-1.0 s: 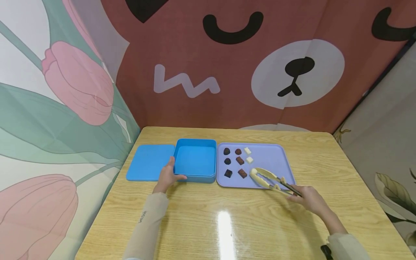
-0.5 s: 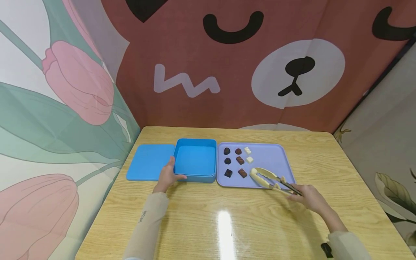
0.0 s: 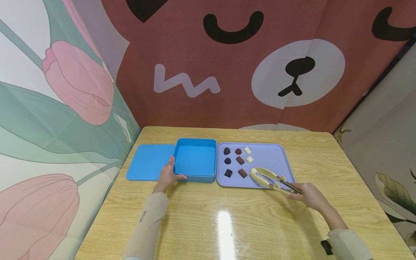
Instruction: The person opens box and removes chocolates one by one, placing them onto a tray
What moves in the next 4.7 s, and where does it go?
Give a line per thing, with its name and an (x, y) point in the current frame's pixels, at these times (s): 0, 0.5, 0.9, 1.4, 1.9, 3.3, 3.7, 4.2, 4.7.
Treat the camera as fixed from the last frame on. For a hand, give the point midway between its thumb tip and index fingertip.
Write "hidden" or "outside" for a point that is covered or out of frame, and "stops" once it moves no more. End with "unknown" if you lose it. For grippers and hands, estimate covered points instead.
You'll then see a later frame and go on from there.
metal tongs with cream tips: (276, 181) (276, 181) (278, 178) (282, 174) (287, 171) (301, 170) (303, 169) (305, 168) (309, 167)
right hand: (290, 190) (290, 189) (292, 187) (294, 186) (297, 187) (309, 185) (310, 184) (311, 183) (312, 181)

